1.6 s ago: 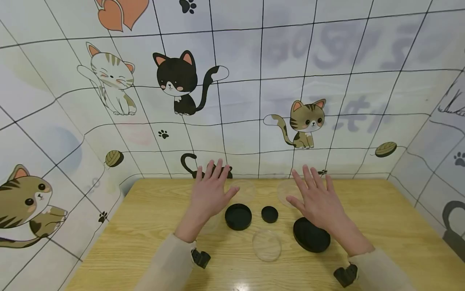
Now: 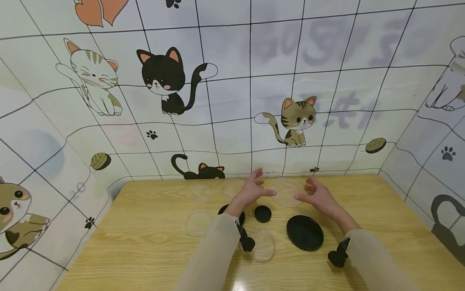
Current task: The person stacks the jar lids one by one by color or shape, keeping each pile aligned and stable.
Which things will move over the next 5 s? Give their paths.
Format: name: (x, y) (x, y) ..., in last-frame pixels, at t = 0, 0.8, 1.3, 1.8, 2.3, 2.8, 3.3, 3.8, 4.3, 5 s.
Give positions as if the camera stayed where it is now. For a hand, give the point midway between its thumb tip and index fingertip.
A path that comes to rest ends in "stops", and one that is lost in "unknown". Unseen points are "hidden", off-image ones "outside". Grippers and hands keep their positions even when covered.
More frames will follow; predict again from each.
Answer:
large clear plastic lid: (286, 192) (286, 192) (285, 191) (286, 192) (286, 190) (283, 190) (269, 202) (247, 221) (229, 253) (215, 270)
left hand: (272, 179) (276, 186) (276, 190) (276, 193) (278, 190) (274, 188) (258, 201) (236, 222) (217, 255) (205, 269)
right hand: (305, 185) (300, 191) (300, 193) (299, 194) (299, 191) (300, 190) (286, 202) (265, 221) (248, 251) (235, 272)

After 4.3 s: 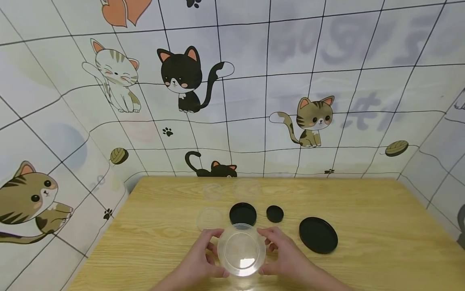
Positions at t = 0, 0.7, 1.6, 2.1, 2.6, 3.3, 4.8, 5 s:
large clear plastic lid: (241, 251) (228, 267) (225, 268) stops
left hand: (229, 252) (217, 265) (213, 268) (212, 250) (223, 199) (237, 185) (244, 189) (245, 189)
right hand: (260, 250) (247, 270) (247, 272) (251, 255) (258, 201) (267, 183) (264, 187) (264, 188)

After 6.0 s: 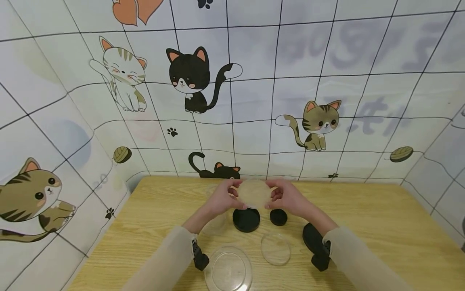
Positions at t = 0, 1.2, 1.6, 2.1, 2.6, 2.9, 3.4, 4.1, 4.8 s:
medium-large clear plastic lid: (254, 194) (230, 256) (225, 267) stops
left hand: (248, 194) (221, 257) (217, 270) (218, 269) (217, 269) (218, 270) (220, 258) (235, 243) (228, 232)
right hand: (268, 194) (247, 253) (241, 265) (242, 264) (242, 266) (242, 267) (248, 251) (269, 233) (271, 231)

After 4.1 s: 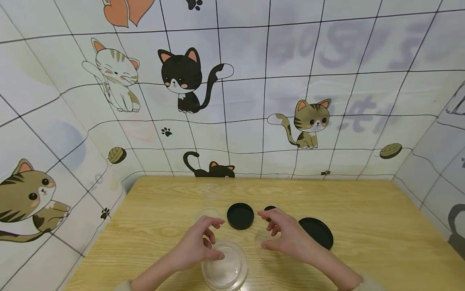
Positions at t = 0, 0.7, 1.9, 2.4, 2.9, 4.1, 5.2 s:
medium frosted clear lid: (209, 217) (209, 217) (209, 217) (206, 219) (206, 219) (216, 229) (219, 260)
left hand: (228, 240) (222, 229) (196, 219) (198, 220) (200, 221) (209, 230) (214, 262)
right hand: (262, 229) (263, 227) (221, 208) (218, 213) (217, 215) (228, 227) (233, 259)

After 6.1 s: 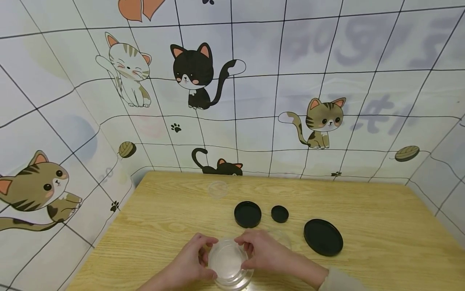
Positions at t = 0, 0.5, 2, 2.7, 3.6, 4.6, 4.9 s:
medium clear plastic lid: (280, 240) (280, 240) (279, 246) (279, 246) (256, 246) (225, 257) (225, 257)
left hand: (221, 258) (243, 240) (271, 239) (271, 243) (247, 244) (218, 259) (219, 258)
right hand: (242, 255) (268, 232) (290, 249) (290, 250) (267, 247) (236, 258) (237, 257)

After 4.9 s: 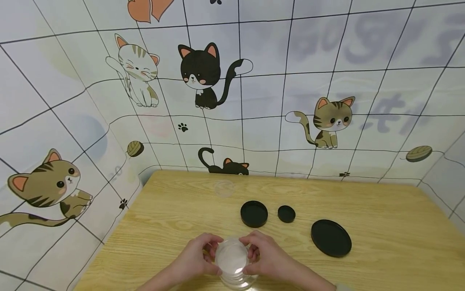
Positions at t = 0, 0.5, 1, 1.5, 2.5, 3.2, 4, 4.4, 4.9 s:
left hand: (225, 257) (227, 258) (227, 258) (228, 258) (224, 240) (217, 189) (220, 190) (223, 191) (226, 190)
right hand: (243, 256) (244, 258) (244, 259) (244, 258) (249, 232) (237, 186) (236, 189) stops

